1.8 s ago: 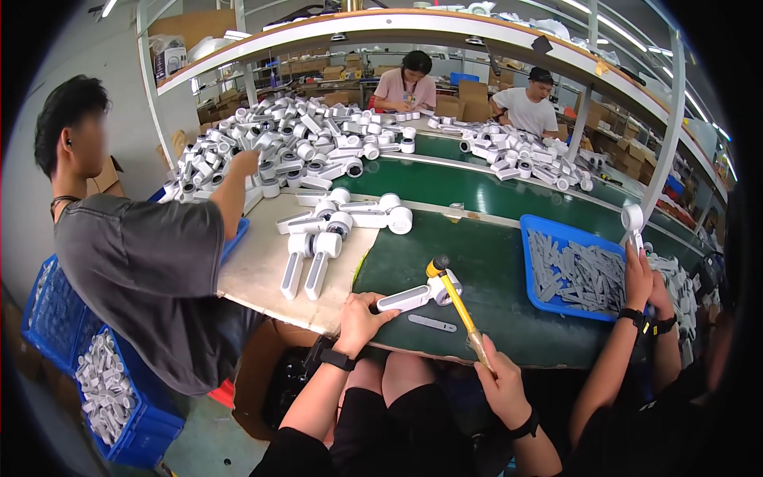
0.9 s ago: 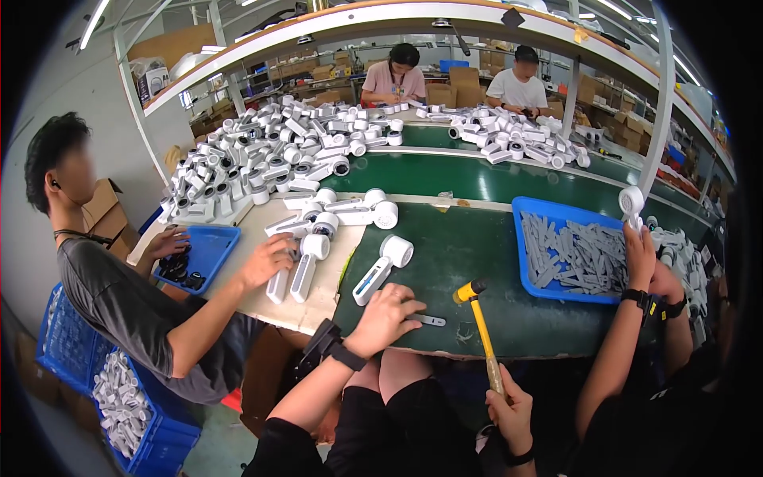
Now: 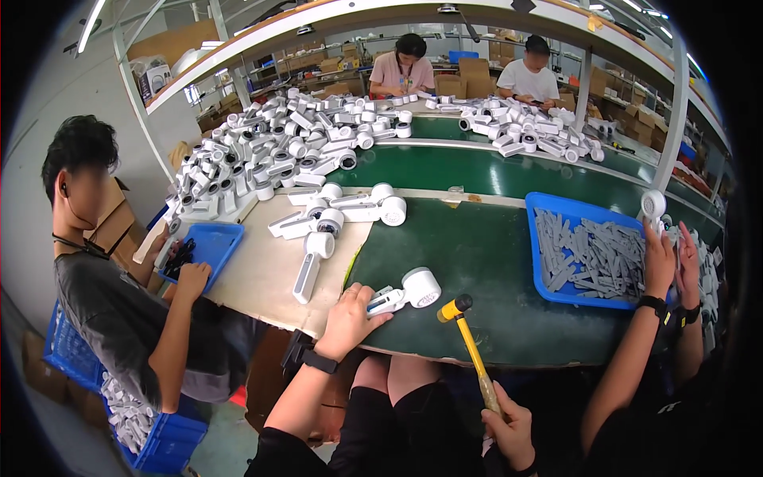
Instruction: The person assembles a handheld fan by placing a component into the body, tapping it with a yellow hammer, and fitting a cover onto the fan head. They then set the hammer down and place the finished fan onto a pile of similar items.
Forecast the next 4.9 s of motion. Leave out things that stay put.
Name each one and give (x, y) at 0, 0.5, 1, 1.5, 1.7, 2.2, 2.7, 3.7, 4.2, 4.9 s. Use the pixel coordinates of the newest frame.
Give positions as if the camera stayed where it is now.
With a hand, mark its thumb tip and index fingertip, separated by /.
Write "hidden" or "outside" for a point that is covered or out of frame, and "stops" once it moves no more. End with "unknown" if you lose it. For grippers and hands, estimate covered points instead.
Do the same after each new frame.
yellow hammer: (473, 351) (462, 358) (456, 361) (426, 335) (414, 324) (404, 326) (390, 338) (353, 345) (313, 355) (318, 369)
left hand: (387, 312)/(368, 295) (382, 308)/(381, 294) (390, 308)/(385, 291) (383, 304)/(383, 291) (386, 304)/(386, 292) (387, 301)/(388, 294) (383, 305)/(381, 298) (383, 320)/(374, 307) (376, 324)/(366, 310) (377, 323)/(366, 311)
right hand: (484, 414)/(495, 381) (481, 423)/(490, 390) (476, 423)/(484, 389) (467, 393)/(474, 357) (467, 380)/(473, 343) (466, 377)/(469, 341) (459, 380)/(456, 346) (455, 385)/(452, 349) (440, 390)/(434, 354) (436, 393)/(427, 362)

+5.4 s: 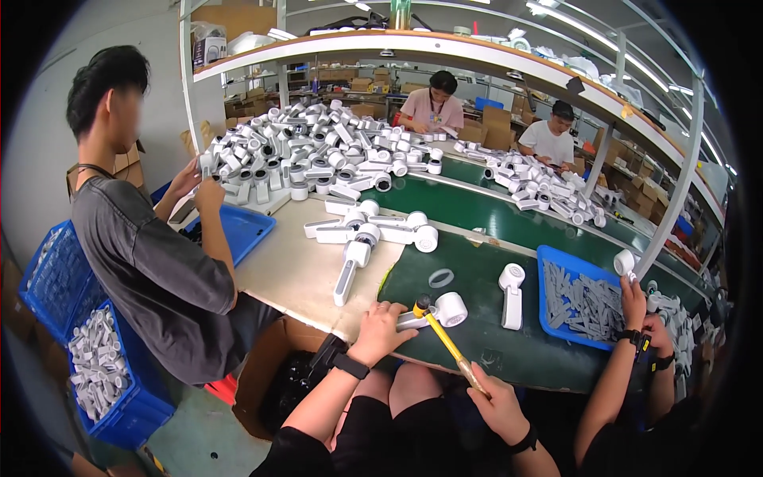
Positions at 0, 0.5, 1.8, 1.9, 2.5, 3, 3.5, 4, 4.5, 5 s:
yellow hammer: (451, 346) (525, 349) (446, 299) stops
white handheld fan: (429, 315) (350, 269) (364, 289) (365, 290) (352, 297) (357, 312) (371, 314) (364, 317) (368, 323) (358, 314)
gray ring cover: (441, 278) (441, 278) (441, 278) (456, 240) (444, 241) (371, 277) (363, 279) (355, 280) stops
left hand: (411, 329)/(406, 308) (348, 290)/(345, 272) (360, 296)/(361, 288) (361, 298)/(362, 289) (359, 297)/(349, 280) (353, 291)/(369, 298) (364, 285)/(364, 280) (358, 290)/(353, 280) (359, 290)/(359, 281) (326, 283)/(355, 280)
right hand: (472, 395)/(477, 365) (513, 404)/(527, 377) (454, 274)/(452, 258) (454, 261)/(455, 244) (445, 252)/(439, 238) (376, 271)/(367, 254) (367, 271)/(362, 260) (364, 272)/(355, 275) (364, 281)/(356, 277) (371, 299)/(369, 283)

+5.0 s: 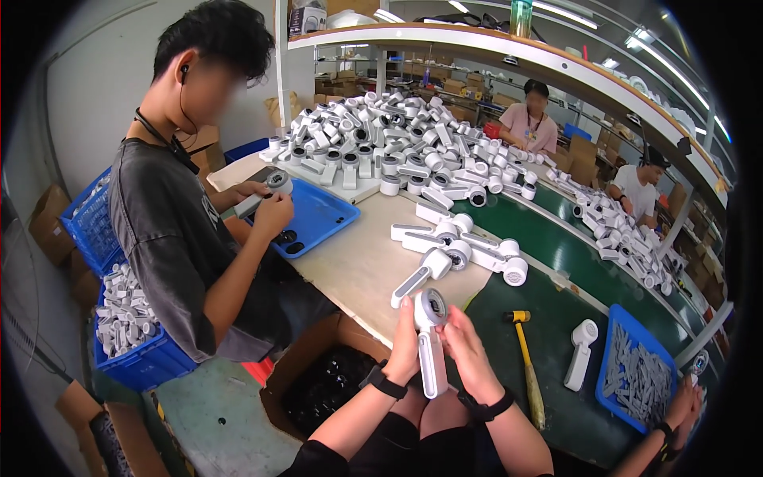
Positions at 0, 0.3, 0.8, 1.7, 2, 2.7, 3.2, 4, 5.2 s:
yellow hammer: (527, 361) (527, 361) (527, 361) (522, 361) (549, 384) (568, 417) (553, 408) (549, 393) (516, 402)
white handheld fan: (430, 340) (425, 340) (383, 304) (382, 269) (391, 276) stops
white handheld fan: (581, 353) (581, 353) (581, 353) (581, 353) (581, 353) (555, 363) (531, 364) stops
gray ring cover: (434, 305) (429, 302) (387, 267) (388, 246) (395, 249) stops
left hand: (405, 298)/(434, 301) (391, 296)/(426, 301) (369, 262)/(383, 278) (392, 255)/(387, 244) (503, 338)/(507, 319) (515, 379)/(516, 360) (493, 378)/(490, 364) (490, 381)/(487, 368) (475, 375)/(469, 367)
right hand: (449, 328)/(449, 308) (418, 373)/(416, 349) (427, 373)/(434, 334) (518, 409)/(534, 374) (521, 443)/(540, 412) (537, 467)/(546, 446) (530, 461)/(537, 437) (535, 451)/(549, 424) (510, 457)/(531, 426)

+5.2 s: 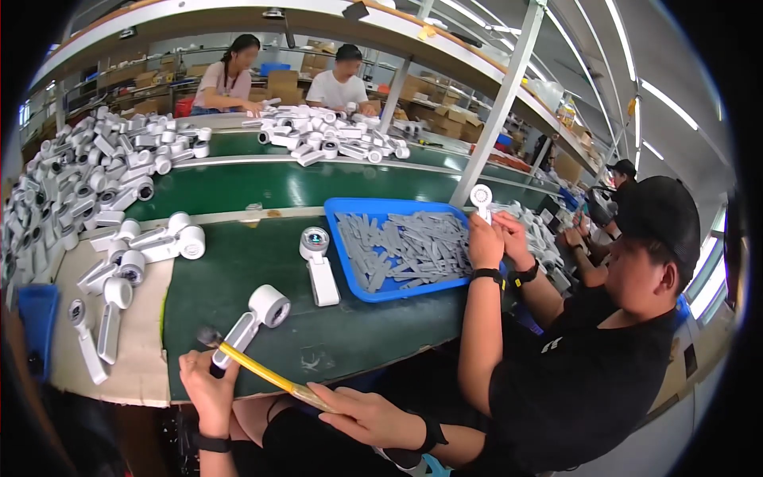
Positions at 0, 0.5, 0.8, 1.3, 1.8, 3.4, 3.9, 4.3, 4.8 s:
yellow hammer: (268, 374) (281, 374) (290, 369) (280, 378) (282, 377) (297, 352) (52, 336) (25, 323) (54, 328)
white handheld fan: (249, 326) (255, 323) (260, 323) (265, 320) (262, 321) (260, 324) (281, 309) (278, 306) (290, 299)
left hand: (232, 363)/(218, 362) (241, 363)/(224, 359) (251, 359)/(236, 351) (249, 359)/(234, 350) (249, 358)/(234, 355) (254, 352)/(240, 344) (258, 335)/(246, 323) (264, 334)/(245, 321) (273, 335)/(256, 323)
right hand: (326, 419)/(311, 382) (336, 417)/(321, 384) (345, 411)/(332, 378) (341, 414)/(324, 382) (342, 418)/(325, 386) (338, 388)/(323, 360) (79, 360)/(66, 335) (36, 339)/(31, 326) (90, 368)/(77, 339)

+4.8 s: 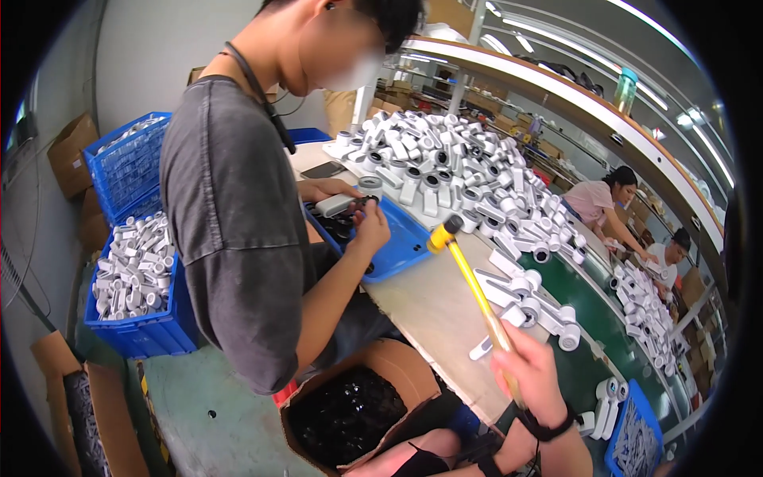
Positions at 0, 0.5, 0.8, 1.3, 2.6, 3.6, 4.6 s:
yellow hammer: (477, 296) (571, 434) (583, 430) (570, 429) (561, 458) (579, 455) (558, 447)
white handheld fan: (584, 425) (562, 426) (564, 428) (564, 428) (553, 424) (553, 422) (538, 410)
left hand: (551, 435)/(551, 419) (536, 435)/(538, 422) (519, 331)/(520, 320) (367, 196)/(363, 195) (536, 432)/(540, 420) (537, 415)/(538, 414) (521, 422)/(519, 410)
right hand: (494, 360)/(489, 325) outside/(564, 458) (557, 474)/(572, 453) (548, 475)/(561, 456) outside outside outside/(570, 470)

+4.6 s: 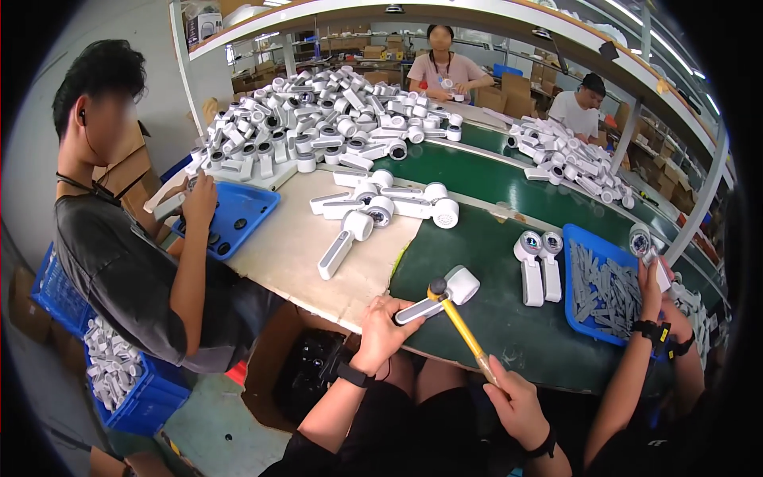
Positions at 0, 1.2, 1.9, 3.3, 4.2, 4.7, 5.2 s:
yellow hammer: (466, 334) (473, 335) (479, 330) (548, 355) (488, 334) (515, 313) (490, 327)
white handheld fan: (435, 301) (439, 299) (438, 296) (357, 254) stops
white handheld fan: (531, 267) (531, 267) (531, 267) (504, 276) (456, 301) stops
left hand: (421, 319)/(412, 308) (421, 318)/(412, 307) (419, 316)/(410, 303) (482, 306)/(485, 273) (425, 328)/(417, 315) stops
right hand: (490, 391)/(497, 357) (489, 386)/(496, 355) (489, 383)/(497, 352) (531, 414)/(544, 388) (505, 391)/(513, 358) (513, 385)/(521, 352) (507, 385)/(513, 353)

